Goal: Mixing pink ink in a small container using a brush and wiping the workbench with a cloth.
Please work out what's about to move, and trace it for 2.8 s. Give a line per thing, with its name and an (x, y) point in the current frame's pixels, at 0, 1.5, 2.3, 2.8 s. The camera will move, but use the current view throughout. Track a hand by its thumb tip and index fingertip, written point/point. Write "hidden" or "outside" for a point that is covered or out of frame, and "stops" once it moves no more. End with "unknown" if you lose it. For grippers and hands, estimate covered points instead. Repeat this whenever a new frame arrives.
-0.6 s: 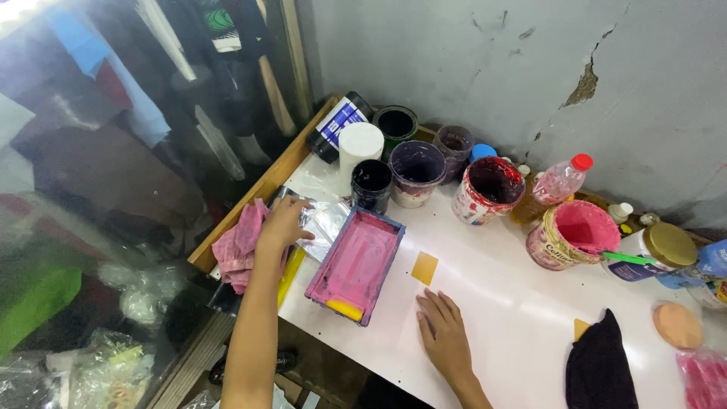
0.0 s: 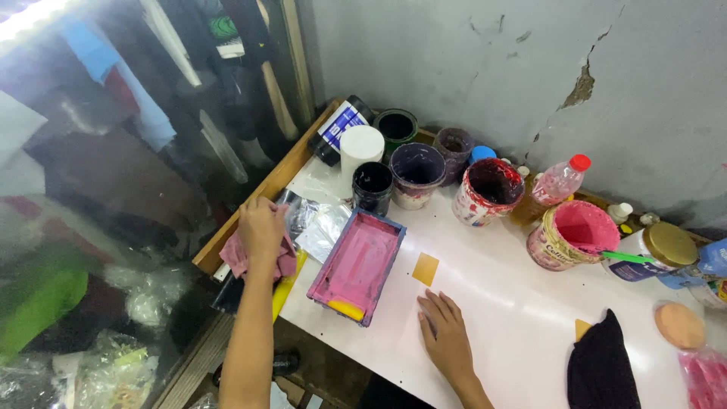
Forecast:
small pack of clear plastic bags: (323, 224) (334, 206) (470, 298) (470, 293)
left hand: (284, 207)/(273, 208) (304, 205)/(301, 205) (463, 293)/(467, 293) (461, 289)/(458, 295)
right hand: (422, 317)/(419, 298) (428, 317)/(425, 301) (483, 327)/(480, 302) (497, 326)/(486, 308)

